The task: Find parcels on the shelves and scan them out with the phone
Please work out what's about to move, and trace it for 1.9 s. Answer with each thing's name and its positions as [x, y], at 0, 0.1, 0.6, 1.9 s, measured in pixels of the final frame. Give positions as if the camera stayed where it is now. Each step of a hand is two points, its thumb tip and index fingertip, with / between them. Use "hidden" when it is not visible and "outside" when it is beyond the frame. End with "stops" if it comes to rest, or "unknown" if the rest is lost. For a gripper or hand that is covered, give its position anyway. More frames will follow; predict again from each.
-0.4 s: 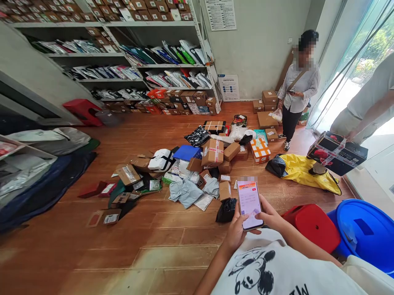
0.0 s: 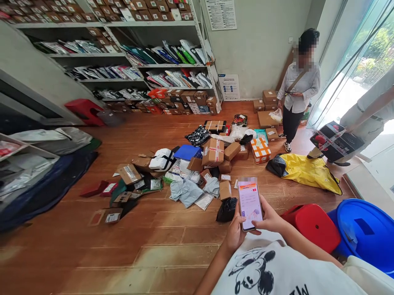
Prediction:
left hand: [247, 217]/[235, 197] [247, 218]/[237, 196] [252, 226]/[241, 195] [249, 227]/[241, 198]
right hand: [250, 225]/[248, 198] [250, 220]/[249, 198] [253, 208]/[250, 199] [252, 224]/[244, 202]

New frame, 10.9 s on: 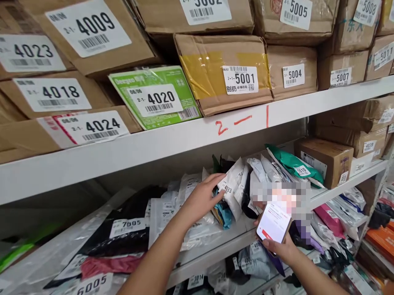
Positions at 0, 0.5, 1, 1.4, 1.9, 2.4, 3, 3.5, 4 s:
smartphone: [275, 220] [280, 216] [274, 224] [268, 230] [267, 225] [267, 225] [269, 231] [279, 236] [280, 237]
left hand: [223, 189]/[227, 177] [239, 199]/[242, 189] [232, 197]/[237, 194] [237, 194]/[253, 184] [242, 192]/[238, 189] [228, 196]/[227, 202] [242, 196]/[241, 192] [227, 182]/[225, 175] [222, 183]/[225, 182]
right hand: [265, 244]/[256, 224] [267, 238]/[265, 204] [261, 244]/[255, 224] [255, 257]/[250, 229] [249, 248]/[246, 225] [250, 248]/[246, 225] [253, 249]/[255, 215] [280, 261]/[258, 224] [280, 261]/[259, 228]

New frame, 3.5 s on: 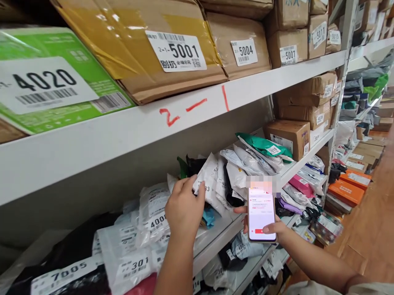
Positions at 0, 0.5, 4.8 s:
smartphone: [262, 214] [263, 214] [332, 161]
brown cardboard box with shipping label: [289, 138] [289, 138] [288, 152]
white mailer bag labeled 4033: [208, 182] [209, 183] [215, 169]
left hand: [200, 181]/[196, 175] [194, 183]/[199, 182] [291, 158]/[293, 160]
right hand: [264, 234]/[241, 211] [265, 234]/[242, 214] [336, 163]/[315, 162]

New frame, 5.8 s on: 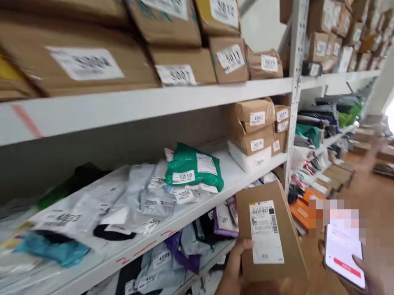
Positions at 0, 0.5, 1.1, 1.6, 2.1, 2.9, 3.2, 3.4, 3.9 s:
smartphone: [345, 252] outside hidden hidden hidden hidden hidden hidden hidden
brown cardboard box with shipping label: [270, 238] outside outside hidden hidden hidden hidden outside outside
left hand: [250, 241]/[256, 228] outside/[280, 259] outside unknown

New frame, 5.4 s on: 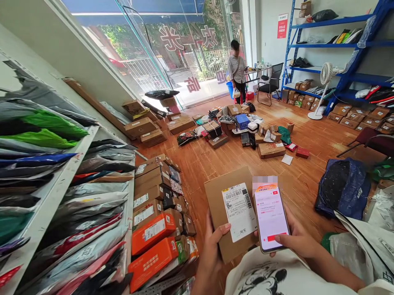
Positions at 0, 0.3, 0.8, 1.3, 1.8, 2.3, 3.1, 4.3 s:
brown cardboard box with shipping label: [232, 213] [232, 214] [231, 216] [231, 217] [231, 217] [232, 217] [227, 222] [217, 218]
left hand: [228, 221]/[214, 204] [229, 223]/[216, 204] [228, 225]/[215, 206] [226, 226]/[214, 207] [227, 226]/[214, 206] [230, 226]/[216, 206] [223, 230]/[211, 215] [212, 227]/[204, 215]
right hand: [275, 241]/[268, 198] [275, 241]/[270, 200] [274, 246]/[268, 201] [274, 249]/[267, 202] [276, 248]/[269, 203] [276, 253]/[269, 202] [281, 218]/[273, 197] [275, 194]/[270, 200]

